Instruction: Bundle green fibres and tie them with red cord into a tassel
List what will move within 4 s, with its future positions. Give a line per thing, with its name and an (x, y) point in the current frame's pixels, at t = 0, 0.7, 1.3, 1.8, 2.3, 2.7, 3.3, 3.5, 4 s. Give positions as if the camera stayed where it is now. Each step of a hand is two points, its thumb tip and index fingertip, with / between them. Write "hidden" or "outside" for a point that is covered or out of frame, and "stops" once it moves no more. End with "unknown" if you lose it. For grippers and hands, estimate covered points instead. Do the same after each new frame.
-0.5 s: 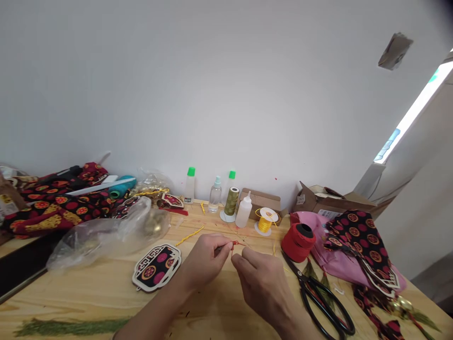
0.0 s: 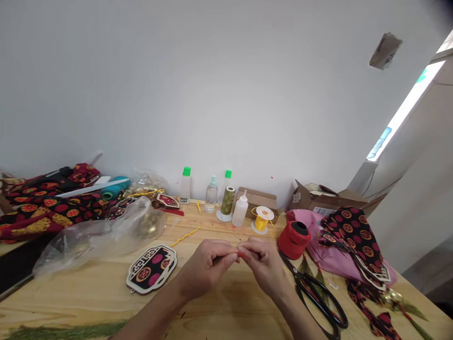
green fibre tassel tied with red cord: (236, 254) (237, 255) (227, 242) (220, 231) (228, 239) (231, 242) (235, 248) (234, 245) (233, 242)
left hand: (237, 254)/(236, 274) (237, 257)/(238, 272) (230, 241)/(231, 252) (222, 230)/(221, 244) (230, 239)/(228, 256) (232, 244)/(234, 256) (236, 250)/(235, 266) (233, 245)/(235, 257) (234, 246)/(238, 257)
right hand: (239, 247)/(238, 264) (241, 247)/(238, 261) (236, 255)/(232, 265) (250, 239)/(233, 256) (234, 247)/(228, 243) (238, 252)/(233, 257) (242, 247)/(237, 256) stops

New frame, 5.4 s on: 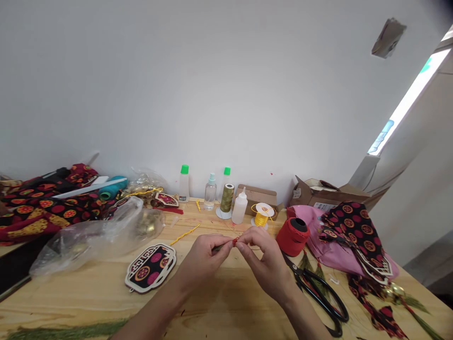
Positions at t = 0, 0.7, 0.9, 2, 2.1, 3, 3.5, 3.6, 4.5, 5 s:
green fibre tassel tied with red cord: (233, 243) (229, 237) (229, 236) (217, 223) (217, 223) (219, 225) (232, 237) stops
large black scissors: (308, 282) (305, 284) (302, 282) (243, 277) (238, 280) (254, 262) (255, 269) stops
left hand: (233, 243)/(239, 257) (231, 239)/(237, 245) (230, 239)/(237, 242) (219, 227)/(222, 222) (220, 228)/(222, 223) (222, 229)/(225, 227) (234, 238)/(236, 248) (235, 240)/(238, 248) (234, 241)/(238, 250) (236, 238)/(238, 252)
right hand: (242, 243)/(240, 252) (319, 292)/(305, 280) (320, 295)/(304, 274) (256, 261)/(227, 273) (250, 259)/(221, 272) (242, 257)/(245, 251) (251, 236)/(245, 235) (245, 236)/(239, 237) (264, 223)/(261, 225) (243, 241)/(241, 239)

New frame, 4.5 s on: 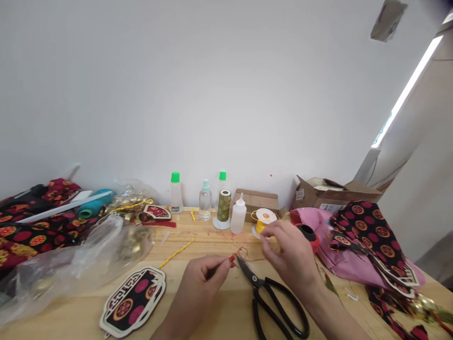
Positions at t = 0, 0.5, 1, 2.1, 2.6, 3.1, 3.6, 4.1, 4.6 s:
left hand: (232, 262)/(238, 272) (234, 259)/(238, 274) (240, 265)/(249, 277) (236, 259)/(227, 285) (230, 254)/(227, 276) (233, 256)/(227, 280) (234, 255)/(230, 278) (238, 260)/(233, 284) (232, 255)/(222, 278)
right hand: (265, 236)/(263, 239) (242, 262)/(240, 260) (242, 265)/(240, 272) (240, 261)/(242, 271) (243, 260)/(236, 260) (239, 260)/(234, 263) (243, 258)/(238, 259) (244, 258)/(241, 264) (245, 259)/(241, 262)

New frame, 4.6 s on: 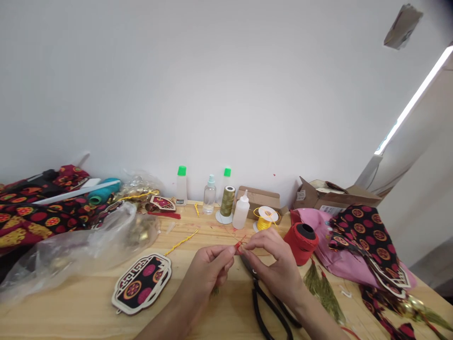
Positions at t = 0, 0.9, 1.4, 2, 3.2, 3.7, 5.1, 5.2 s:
green fibre tassel tied with red cord: (236, 247) (240, 250) (243, 254) (237, 247) stops
left hand: (237, 246)/(227, 267) (241, 251)/(237, 274) (245, 254)/(241, 278) (237, 247)/(233, 268) (239, 244)/(233, 267) (239, 247)/(237, 268) (238, 247)/(233, 269) (237, 247)/(231, 271)
right hand: (249, 251)/(245, 254) (248, 251)/(247, 259) (248, 254)/(250, 264) (248, 250)/(244, 252) (244, 248)/(240, 246) (246, 247)/(244, 249) (244, 247)/(243, 254) (245, 248)/(245, 255)

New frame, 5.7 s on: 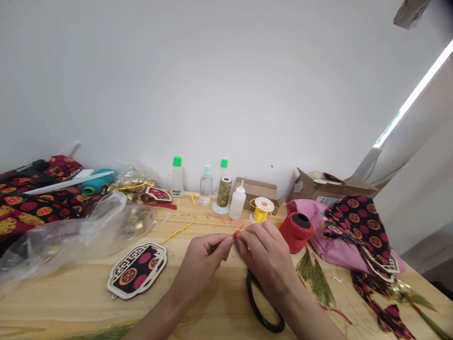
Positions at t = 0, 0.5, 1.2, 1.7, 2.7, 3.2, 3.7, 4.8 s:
left hand: (233, 238)/(228, 259) (233, 239)/(224, 262) (233, 239)/(226, 261) (231, 236)/(222, 259) (232, 236)/(225, 259) (232, 234)/(224, 257) (234, 240)/(240, 253) (233, 243)/(236, 255)
right hand: (240, 238)/(238, 246) (240, 243)/(241, 250) (239, 243)/(234, 246) (240, 239)/(237, 245) (240, 239)/(237, 245) (242, 241)/(239, 239) (238, 242)/(231, 247) (234, 242)/(234, 254)

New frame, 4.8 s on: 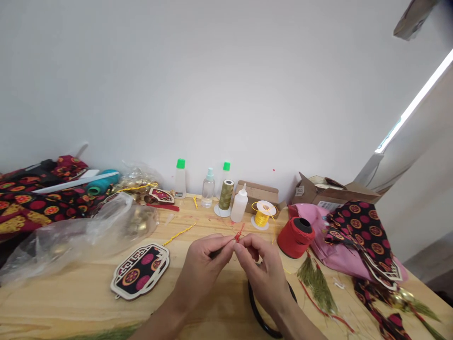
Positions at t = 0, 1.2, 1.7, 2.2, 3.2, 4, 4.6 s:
green fibre tassel tied with red cord: (236, 239) (236, 236) (234, 234) (233, 236) (239, 245) stops
left hand: (236, 245)/(239, 258) (237, 241)/(245, 248) (234, 236)/(238, 251) (234, 238)/(241, 250) (240, 247)/(245, 255) (239, 248)/(242, 262) (239, 249)/(241, 262)
right hand: (237, 245)/(237, 257) (237, 245)/(236, 253) (240, 244)/(236, 251) (238, 247)/(236, 257) (245, 243)/(242, 250) (243, 244)/(243, 247) (251, 242)/(245, 244)

